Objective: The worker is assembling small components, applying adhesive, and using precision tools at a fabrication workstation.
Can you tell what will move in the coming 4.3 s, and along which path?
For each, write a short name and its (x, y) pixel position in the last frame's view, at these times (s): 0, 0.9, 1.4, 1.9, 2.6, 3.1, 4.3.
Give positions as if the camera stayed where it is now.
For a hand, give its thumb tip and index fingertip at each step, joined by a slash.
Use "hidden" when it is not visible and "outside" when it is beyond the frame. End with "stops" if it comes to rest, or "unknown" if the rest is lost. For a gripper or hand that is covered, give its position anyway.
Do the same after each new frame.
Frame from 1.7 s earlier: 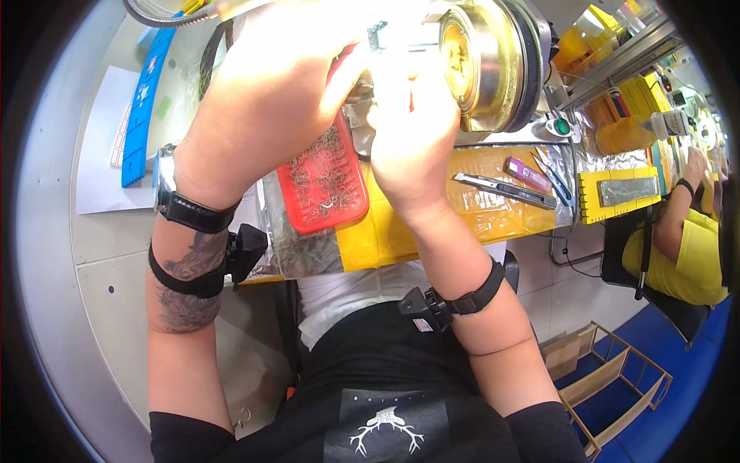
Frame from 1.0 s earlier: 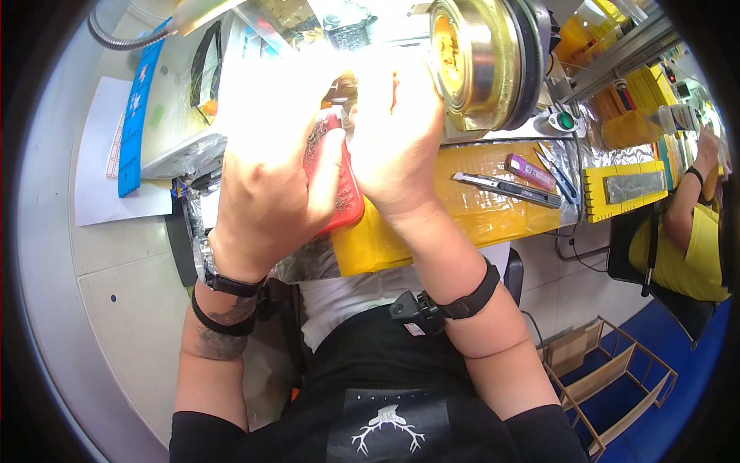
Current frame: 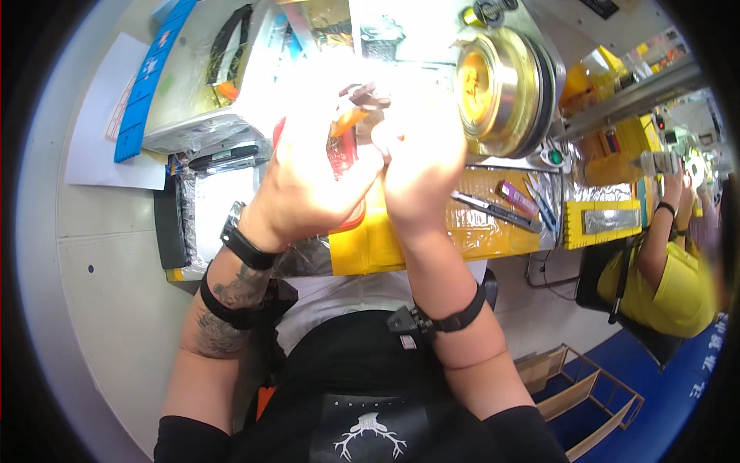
thin black stick tool: hidden hidden hidden hidden (416, 192) (416, 152) (458, 168)
left hand: (355, 154)/(341, 89) (390, 177)/(391, 170) (333, 44)/(339, 32) (367, 55)/(397, 30) (355, 181)/(358, 176) (362, 185)/(361, 183) (360, 199)/(357, 190)
right hand: (404, 106)/(395, 104) (407, 101)/(393, 97) (400, 80)/(398, 87) (399, 70)/(392, 75) (422, 212)/(414, 194) (422, 183)/(427, 161) (443, 185)/(449, 166)

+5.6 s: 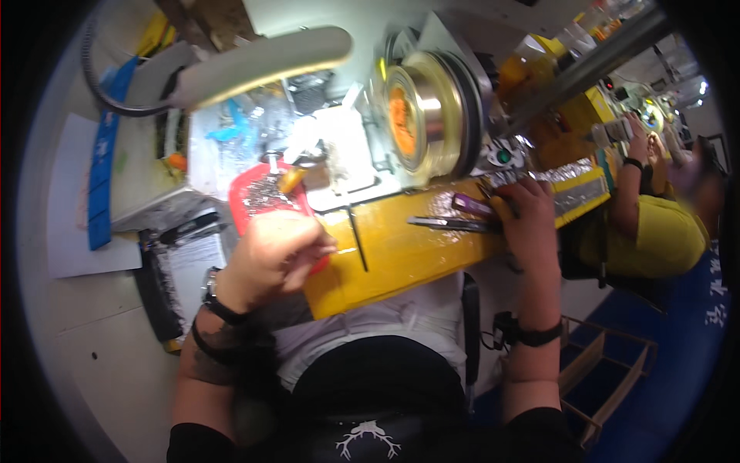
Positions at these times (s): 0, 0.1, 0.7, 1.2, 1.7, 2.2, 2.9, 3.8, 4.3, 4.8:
blue thread snips: hidden hidden hidden hidden hidden hidden hidden hidden (521, 177) (523, 200)
left hand: (320, 251)/(313, 247) (320, 262)/(313, 257) (231, 163)/(232, 169) (276, 189)/(275, 186) (271, 178)/(258, 137) (251, 164)/(260, 156) (263, 161)/(267, 134) (281, 163)/(282, 160) (275, 164)/(276, 164) (254, 157)/(254, 164)
right hand: (501, 201)/(503, 192) (500, 203)/(505, 195) (525, 197)/(532, 196) (520, 199)/(531, 196) (525, 200)/(531, 199) (543, 224)/(550, 223) (504, 184)/(512, 160) (525, 185)/(528, 177) (512, 188)/(521, 176) (521, 211)/(527, 198)

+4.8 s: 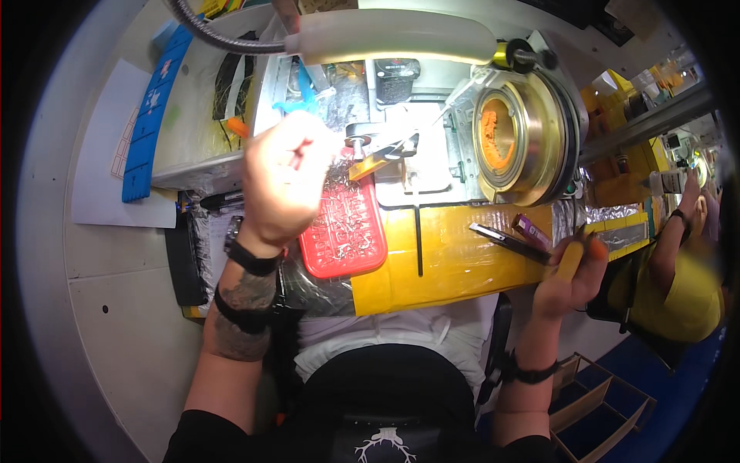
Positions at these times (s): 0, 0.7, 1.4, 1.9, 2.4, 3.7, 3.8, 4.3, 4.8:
blue thread snips: (580, 235) (444, 207) (438, 182) (444, 184) (475, 268) (485, 260) stops
left hand: (328, 138)/(328, 145) (359, 113)/(364, 81) (331, 101)/(346, 88) (366, 81)/(401, 82) (126, 60)/(162, 30) (356, 183)/(353, 114) (371, 182)/(368, 119) (336, 149)/(383, 95) (457, 111)/(464, 42)
right hand: (576, 244)/(583, 233) (457, 161)/(411, 171) (450, 157)/(425, 172) (451, 157)/(440, 166) (470, 280)/(460, 265) (425, 147)/(421, 144) (431, 138)/(428, 137) (420, 131)/(415, 140) (437, 137)/(428, 147)

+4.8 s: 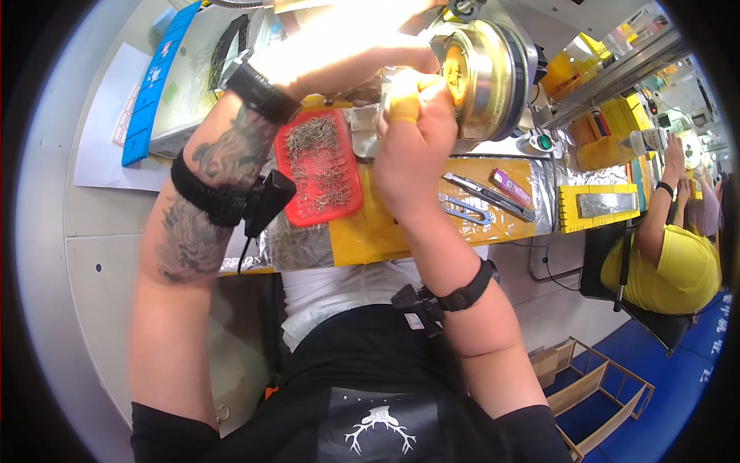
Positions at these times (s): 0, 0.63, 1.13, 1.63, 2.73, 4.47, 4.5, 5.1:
black and silver utility knife: (489, 197) (489, 197) (489, 197) (489, 197) (489, 197) (508, 194) (511, 193) (513, 186)
left hand: (420, 62)/(427, 7) (390, 114)/(381, 111) (364, 115)/(371, 108) (402, 128)/(407, 113) (394, 124)/(400, 114) stops
right hand: (404, 86)/(396, 95) (409, 113)/(408, 112) (622, 190)/(624, 181) (707, 224)/(709, 199) (597, 85)/(557, 41) (550, 231)/(563, 207) (552, 230)/(567, 205) (493, 195)/(513, 180)

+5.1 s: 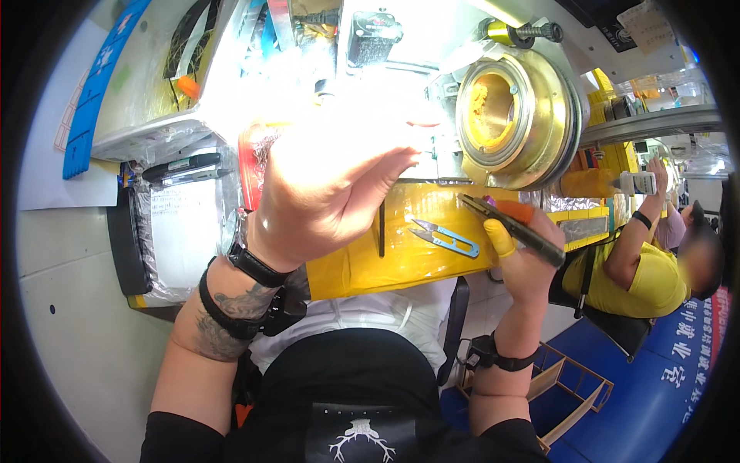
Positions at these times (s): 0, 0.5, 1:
black and silver utility knife: (513, 228) (518, 239) (491, 236)
right hand: (485, 229)/(506, 214) (521, 246)/(539, 212) (457, 238)/(502, 220)

